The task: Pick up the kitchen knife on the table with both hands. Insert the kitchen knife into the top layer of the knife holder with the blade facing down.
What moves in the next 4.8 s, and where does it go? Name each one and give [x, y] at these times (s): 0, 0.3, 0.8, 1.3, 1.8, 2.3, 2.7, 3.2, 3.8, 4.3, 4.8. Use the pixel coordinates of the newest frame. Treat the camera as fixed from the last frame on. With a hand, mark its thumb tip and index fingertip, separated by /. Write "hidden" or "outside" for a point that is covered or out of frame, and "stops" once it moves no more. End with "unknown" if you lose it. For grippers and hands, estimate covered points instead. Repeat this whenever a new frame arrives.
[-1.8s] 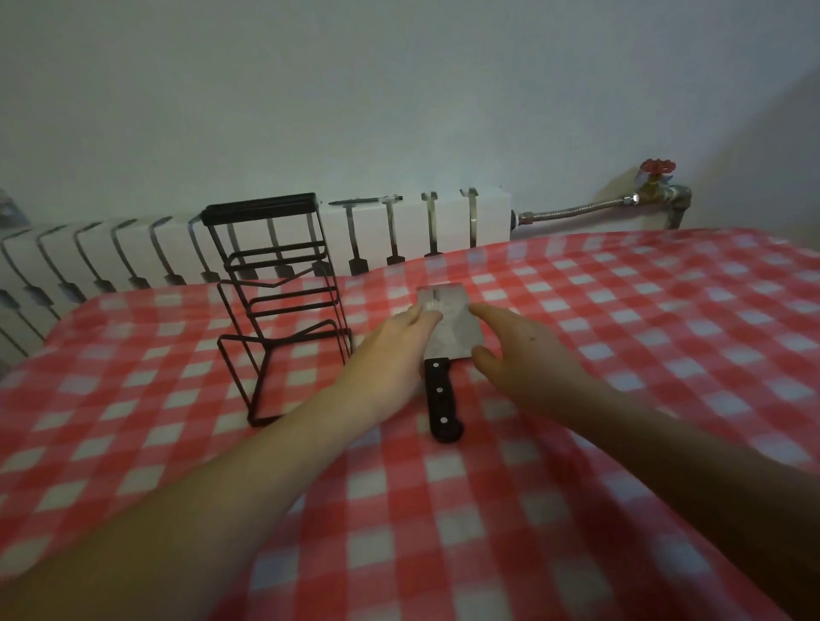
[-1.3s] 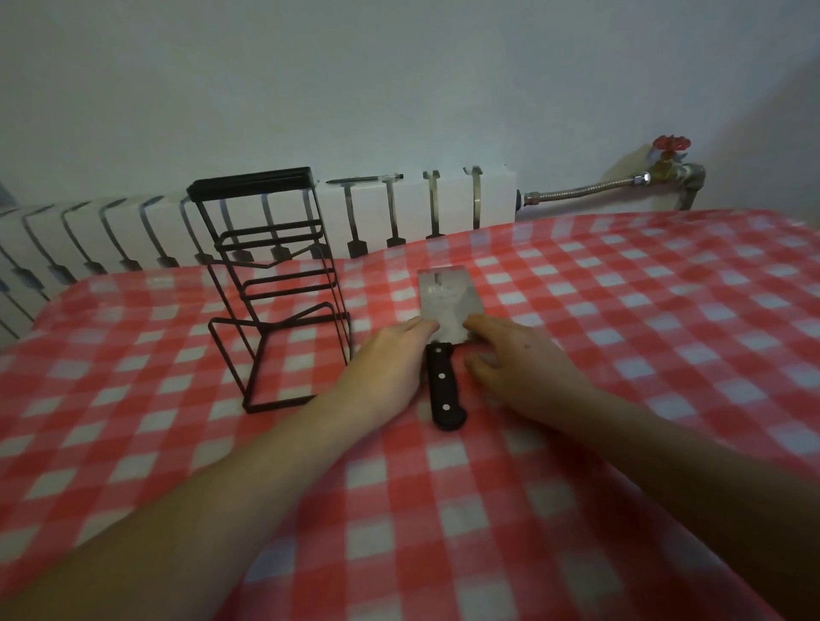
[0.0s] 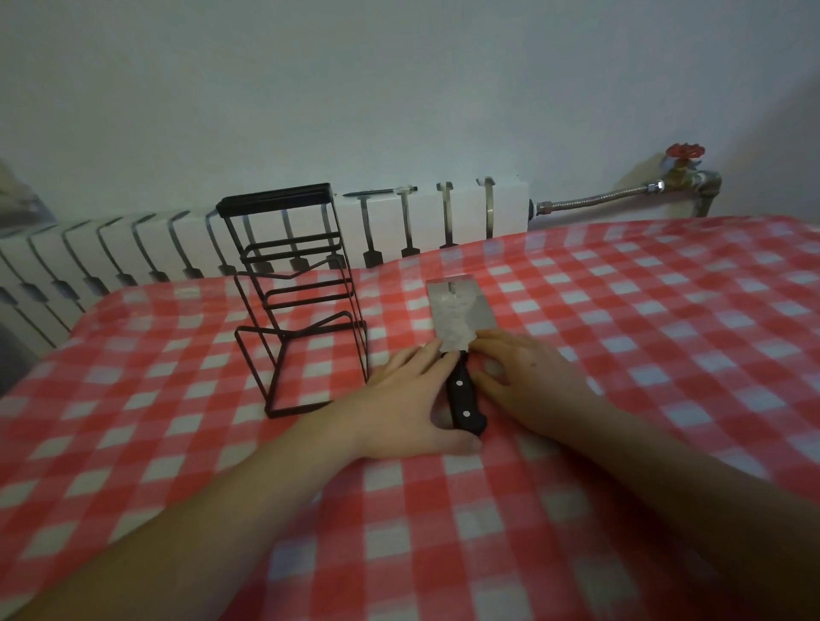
cleaver with black handle: [460, 337] [463, 336] [466, 324] [464, 303] [462, 293] [457, 286] [463, 256] [462, 229] [448, 197] [421, 171] [380, 123]
left hand: [478, 444]/[461, 343] [486, 438]/[480, 364] [472, 400]/[462, 373] [475, 370]/[470, 341] [430, 334]/[439, 287] [445, 287]/[445, 260] [451, 256]/[434, 250] [458, 226]/[433, 226] [446, 170]/[417, 189] [423, 122]/[404, 144] [370, 69]/[369, 81]
right hand: [478, 373]/[475, 348] [485, 378]/[478, 355] [482, 379]/[463, 346] [475, 351]/[455, 327] [468, 333]/[440, 316] [454, 289]/[432, 252] [456, 246]/[438, 226] [459, 198]/[447, 158] [444, 124]/[436, 63] [405, 53]/outside outside

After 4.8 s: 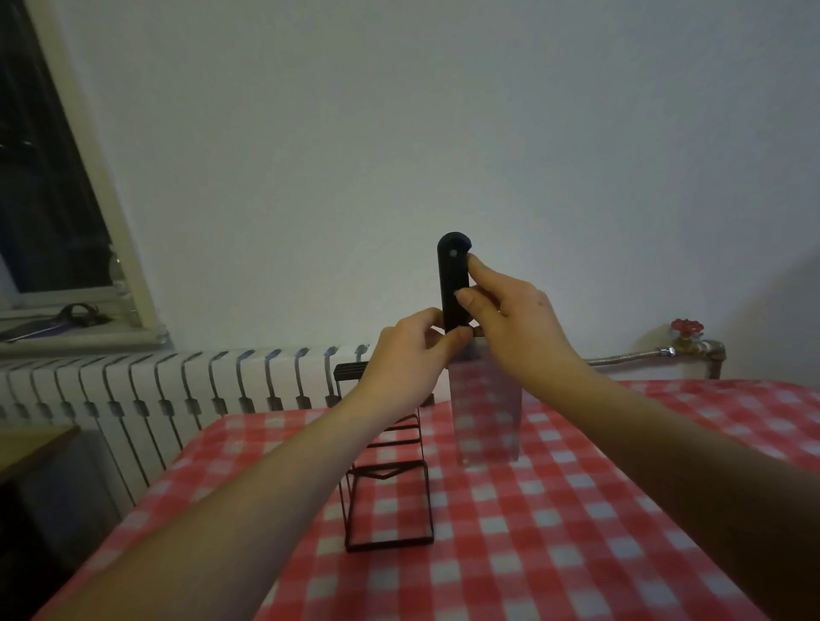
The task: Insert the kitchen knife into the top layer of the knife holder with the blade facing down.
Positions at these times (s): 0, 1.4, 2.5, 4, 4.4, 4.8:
cleaver with black handle: [475, 360] [418, 270] [352, 258] [349, 297] [354, 309] [361, 316]
left hand: [466, 322]/[464, 326] [408, 232]/[401, 237] [335, 218]/[342, 209] [331, 265]/[338, 257] [336, 278]/[345, 270] [345, 289]/[355, 283]
right hand: [466, 288]/[452, 256] [406, 188]/[396, 150] [331, 183]/[320, 132] [329, 236]/[322, 194] [336, 249]/[326, 211] [346, 260]/[337, 225]

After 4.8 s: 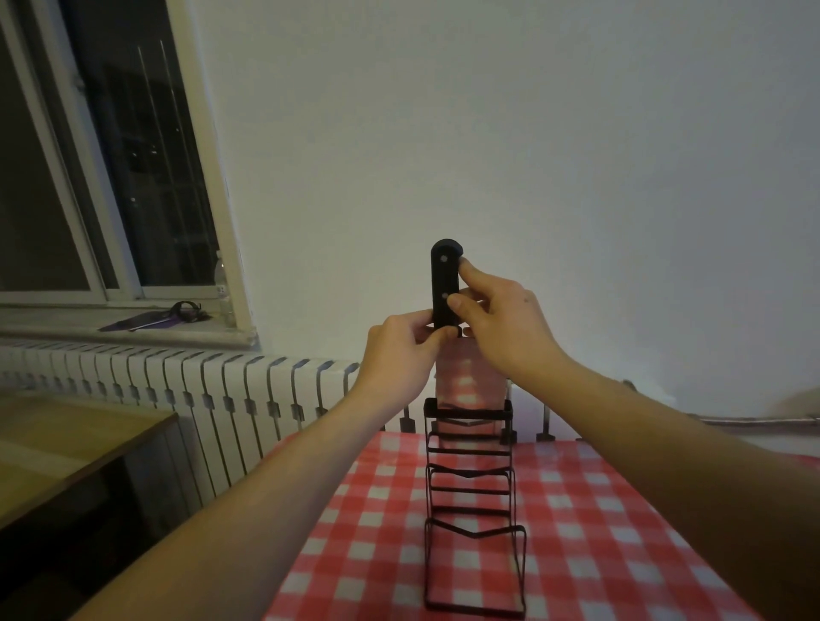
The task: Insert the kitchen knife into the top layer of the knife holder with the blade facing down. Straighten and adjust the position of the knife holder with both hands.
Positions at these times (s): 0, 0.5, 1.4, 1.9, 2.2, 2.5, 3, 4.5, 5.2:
cleaver with black handle: [465, 355] [466, 376] [465, 407] [465, 423] [465, 425] stops
left hand: [449, 322]/[460, 316] [453, 343]/[457, 338] [454, 379]/[458, 378] [454, 393]/[456, 384] [454, 395]/[453, 388] [455, 399]/[451, 389] [456, 400]/[450, 382] [450, 469]/[422, 433] [443, 546]/[449, 480]
right hand: [456, 292]/[448, 254] [460, 315]/[454, 282] [461, 354]/[454, 323] [461, 366]/[451, 337] [459, 369]/[451, 341] [460, 371]/[452, 343] [461, 372]/[454, 340] [517, 472]/[533, 435] [505, 541]/[498, 486]

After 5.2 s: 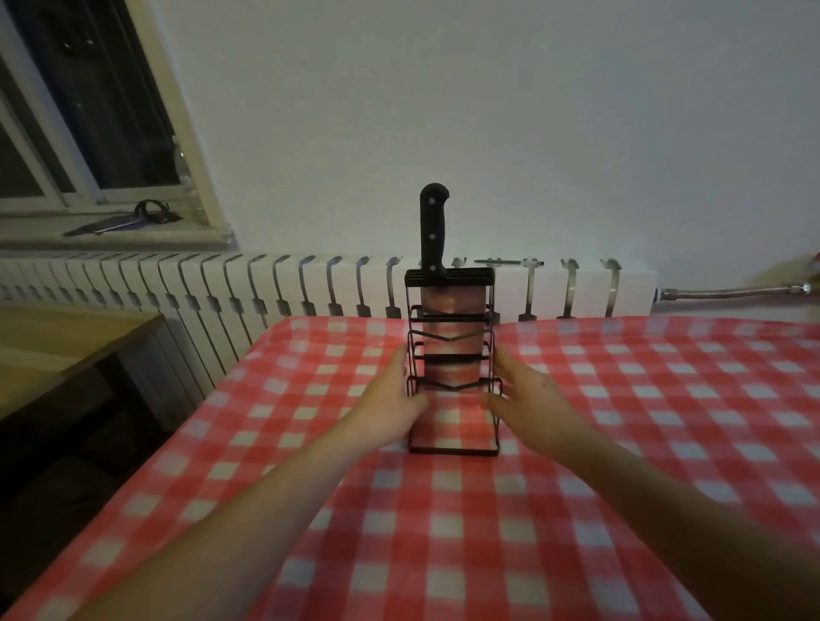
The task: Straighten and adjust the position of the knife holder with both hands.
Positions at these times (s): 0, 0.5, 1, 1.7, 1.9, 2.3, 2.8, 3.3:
cleaver with black handle: [448, 294] [448, 293] [454, 291] [519, 278] [536, 275] [559, 279] [562, 279] [555, 275]
black wire knife holder: [452, 360] [452, 358] [459, 355] [522, 345] [537, 344] [557, 347] [560, 346] [554, 340]
left hand: [424, 400]/[431, 346] [409, 389]/[430, 346] [420, 384]/[431, 347] [480, 378]/[497, 337] [498, 377]/[511, 333] [516, 379]/[533, 337] [519, 379]/[547, 335] [516, 374]/[535, 332]
right hand: [483, 393]/[478, 348] [488, 387]/[478, 349] [503, 385]/[494, 351] [565, 377]/[554, 329] [583, 377]/[574, 327] [606, 379]/[589, 331] [606, 379]/[591, 331] [604, 372]/[593, 323]

